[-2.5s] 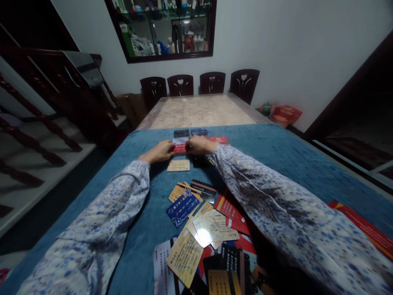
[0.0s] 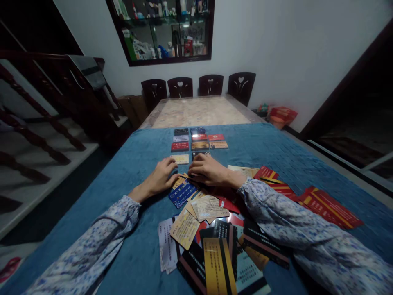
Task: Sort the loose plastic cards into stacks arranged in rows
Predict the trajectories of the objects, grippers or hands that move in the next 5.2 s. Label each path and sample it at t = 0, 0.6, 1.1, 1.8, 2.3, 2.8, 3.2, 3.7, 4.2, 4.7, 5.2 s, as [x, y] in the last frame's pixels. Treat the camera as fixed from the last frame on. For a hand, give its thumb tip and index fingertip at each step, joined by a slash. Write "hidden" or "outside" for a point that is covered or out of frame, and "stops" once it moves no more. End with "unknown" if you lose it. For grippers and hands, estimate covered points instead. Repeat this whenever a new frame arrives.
blue card: [182, 193] [182, 189] [183, 184] [184, 184] [185, 184] [185, 184] [186, 180] [189, 170] [195, 146] [197, 131] [197, 128]
left hand: [178, 174]/[179, 171] [180, 180]/[181, 181] [182, 194]/[185, 179] [180, 193]/[185, 179] [177, 192]/[182, 181] [178, 191]/[181, 182] [178, 188]/[182, 176] [182, 178]/[186, 169] [188, 153]/[191, 145] [192, 140]/[192, 135] [192, 133]/[192, 131]
right hand: [191, 178]/[187, 176] [190, 191]/[184, 187] [191, 190]/[190, 178] [194, 189]/[190, 176] [193, 191]/[189, 178] [194, 192]/[189, 176] [196, 188]/[192, 173] [199, 178]/[194, 165] unknown

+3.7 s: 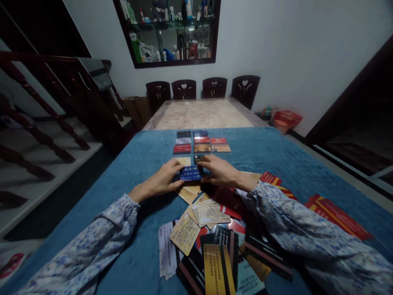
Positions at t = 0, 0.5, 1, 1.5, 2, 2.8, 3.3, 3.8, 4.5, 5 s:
blue card: [191, 173] [197, 149] [200, 134] stops
left hand: [183, 181]/[188, 172] [190, 156]/[193, 148] [194, 143]/[195, 137] [195, 136]/[194, 134] [195, 136]/[194, 134] [195, 137]/[196, 134] [195, 137]/[196, 133] [191, 137]/[194, 134] [186, 159]/[190, 155] [182, 184]/[190, 179]

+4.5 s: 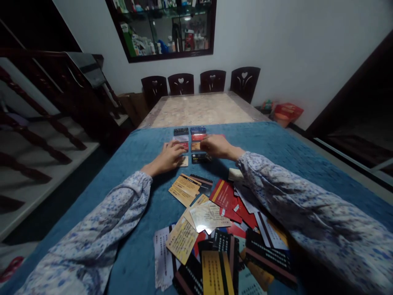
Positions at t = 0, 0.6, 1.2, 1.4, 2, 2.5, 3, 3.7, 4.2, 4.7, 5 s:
gold card with black stripe: [184, 190] [184, 190] [185, 189] [185, 189] [184, 187] [184, 181] [185, 177] [188, 170] [185, 177] stops
left hand: [183, 158]/[188, 154] [179, 185]/[187, 179] [179, 191]/[187, 182] [178, 192]/[185, 184] [177, 191]/[181, 189] [172, 182]/[180, 181] [172, 180]/[180, 178] [176, 181]/[181, 179] [179, 181]/[182, 178] [177, 181]/[182, 176] [174, 179]/[178, 173]
right hand: [206, 148]/[203, 152] [193, 179]/[194, 175] [188, 199]/[193, 187] [188, 197]/[192, 188] [191, 192]/[195, 190] [198, 182]/[196, 183] [197, 176]/[197, 178] [189, 169]/[188, 165] [185, 178]/[189, 178] [191, 174]/[188, 173] [193, 177]/[188, 170]

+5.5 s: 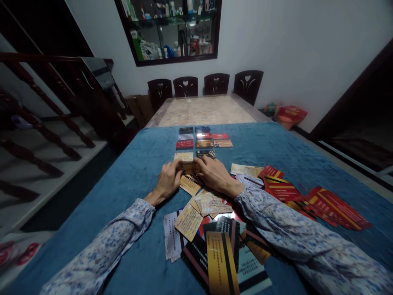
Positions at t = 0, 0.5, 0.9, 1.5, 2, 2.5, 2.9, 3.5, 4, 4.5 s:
gold card with black stripe: [189, 166] [189, 164] [191, 162] [207, 148] [221, 142] stops
left hand: [179, 171]/[183, 163] [181, 173]/[183, 160] [182, 172]/[185, 158] [198, 160]/[201, 147] [213, 150]/[214, 143] [215, 147]/[216, 145] [214, 148]/[214, 146] [214, 148]/[214, 148] [216, 147]/[218, 145] [213, 149]/[217, 146]
right hand: [200, 173]/[193, 161] [200, 169]/[195, 159] [198, 166]/[195, 157] [215, 153]/[211, 150] [228, 146]/[226, 145] [230, 142]/[228, 143] [231, 146]/[229, 145] [230, 146]/[229, 146] [230, 145]/[228, 145] [230, 145]/[226, 140]

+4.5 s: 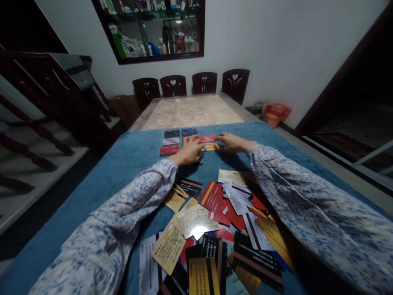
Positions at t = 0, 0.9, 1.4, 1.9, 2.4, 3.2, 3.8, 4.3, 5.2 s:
red card with gold stripe: [212, 197] [212, 197] [209, 194] [207, 193] [203, 190] [204, 187] [201, 179] [200, 178] [204, 170]
left hand: [200, 154]/[205, 150] [215, 207]/[213, 182] [204, 197]/[203, 181] [203, 195]/[200, 192] [202, 197]/[196, 192] [197, 191]/[191, 195] [188, 179]/[190, 185] [188, 177]/[191, 181] [191, 176]/[197, 174]
right hand: [218, 149]/[214, 143] [215, 169]/[209, 169] [214, 190]/[208, 186] [212, 192]/[207, 186] [210, 191]/[208, 184] [214, 189]/[209, 188] [214, 179]/[212, 181] [214, 177]/[211, 180] [212, 173]/[207, 170]

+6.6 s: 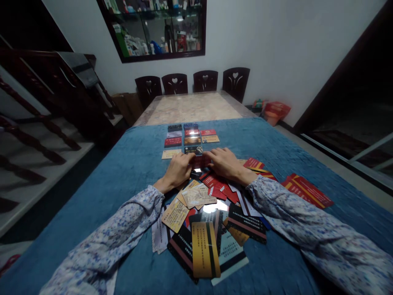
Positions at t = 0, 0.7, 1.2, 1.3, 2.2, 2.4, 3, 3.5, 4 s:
red card with gold stripe: [200, 161] [199, 161] [199, 159] [198, 159] [176, 144] [173, 142] stops
left hand: [189, 165]/[196, 158] [192, 168]/[195, 154] [191, 167]/[194, 154] [191, 166]/[194, 154] [168, 151]/[172, 143] [166, 148]/[169, 141] [167, 146]/[169, 143] stops
right hand: [209, 164]/[203, 155] [209, 164]/[203, 153] [211, 164]/[204, 152] [211, 163]/[203, 152] [186, 148]/[184, 143] [182, 145]/[181, 141] stops

